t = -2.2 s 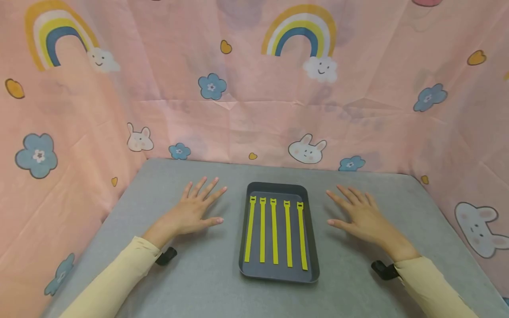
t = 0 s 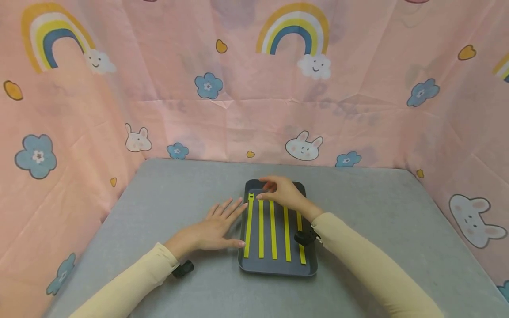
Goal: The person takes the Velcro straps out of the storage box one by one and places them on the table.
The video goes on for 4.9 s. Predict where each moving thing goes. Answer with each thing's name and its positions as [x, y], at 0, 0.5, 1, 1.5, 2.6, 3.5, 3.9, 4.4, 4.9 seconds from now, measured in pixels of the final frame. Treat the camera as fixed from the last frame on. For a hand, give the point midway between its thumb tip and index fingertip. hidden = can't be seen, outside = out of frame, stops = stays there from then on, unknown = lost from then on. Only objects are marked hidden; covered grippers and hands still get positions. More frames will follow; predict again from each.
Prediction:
yellow Velcro strap: [249, 226] [249, 226] [249, 226] [249, 226] [249, 226] [248, 226] [247, 225] [249, 221] [249, 215]
right hand: [266, 187] [260, 190] [258, 194] [257, 195] [257, 198] [256, 197] [257, 196] [258, 192] [259, 184]

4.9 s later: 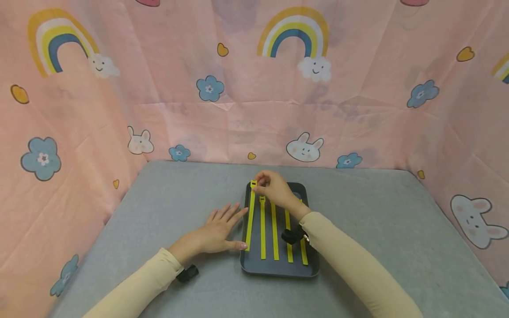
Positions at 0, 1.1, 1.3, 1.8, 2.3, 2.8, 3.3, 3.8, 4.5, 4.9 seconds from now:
yellow Velcro strap: [251, 216] [266, 183] [281, 177] [323, 181] [343, 196] [343, 222] [341, 233] [336, 232] [331, 237] [331, 239]
right hand: [260, 185] [280, 155] [296, 148] [339, 149] [359, 165] [352, 190] [345, 201] [341, 200] [333, 206] [332, 208]

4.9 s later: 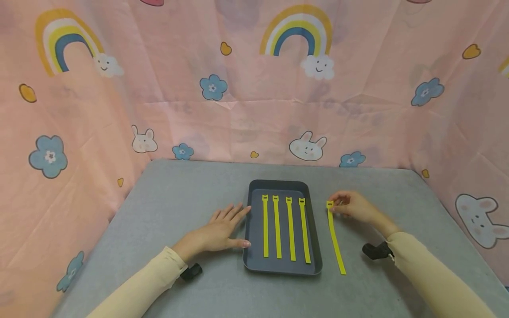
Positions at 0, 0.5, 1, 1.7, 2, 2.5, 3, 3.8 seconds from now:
right hand: [335, 207] [334, 207] [334, 207] [336, 197] [331, 189] [309, 181] [288, 179] [276, 184]

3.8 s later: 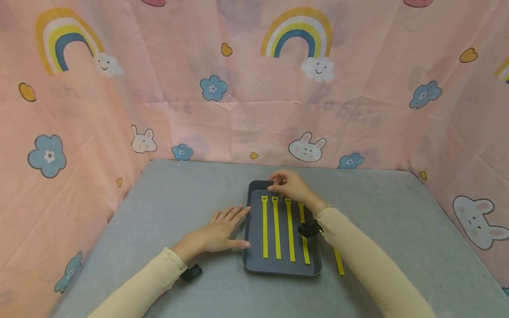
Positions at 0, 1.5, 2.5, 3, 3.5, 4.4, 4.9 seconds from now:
yellow Velcro strap: [265, 226] [265, 226] [261, 226] [259, 226] [258, 222] [265, 204] [270, 193]
right hand: [275, 184] [270, 198] [269, 199] [267, 197] [267, 192] [274, 174] [280, 165]

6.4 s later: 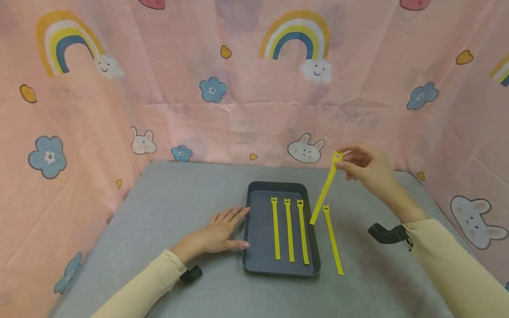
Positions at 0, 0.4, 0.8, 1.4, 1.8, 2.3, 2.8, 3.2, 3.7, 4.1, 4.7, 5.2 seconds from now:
yellow Velcro strap: [326, 188] [341, 199] [353, 211] [359, 233] [357, 236] [353, 239] [348, 241] stops
right hand: [342, 158] [356, 169] [364, 180] [363, 198] [360, 202] [354, 204] [347, 207] [346, 207] [343, 208] [344, 208] [343, 209] [346, 201]

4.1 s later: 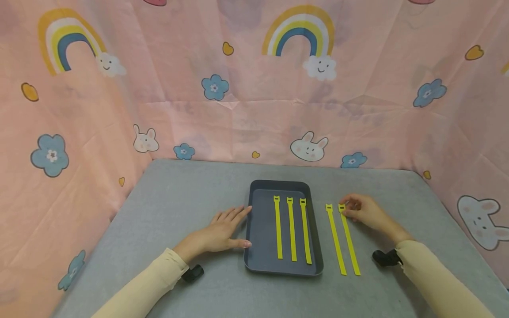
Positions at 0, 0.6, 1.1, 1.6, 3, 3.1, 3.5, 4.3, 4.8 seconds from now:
right hand: [347, 208] [347, 208] [350, 200] [337, 192] [288, 186] [285, 188] [283, 193] [282, 197] [282, 198]

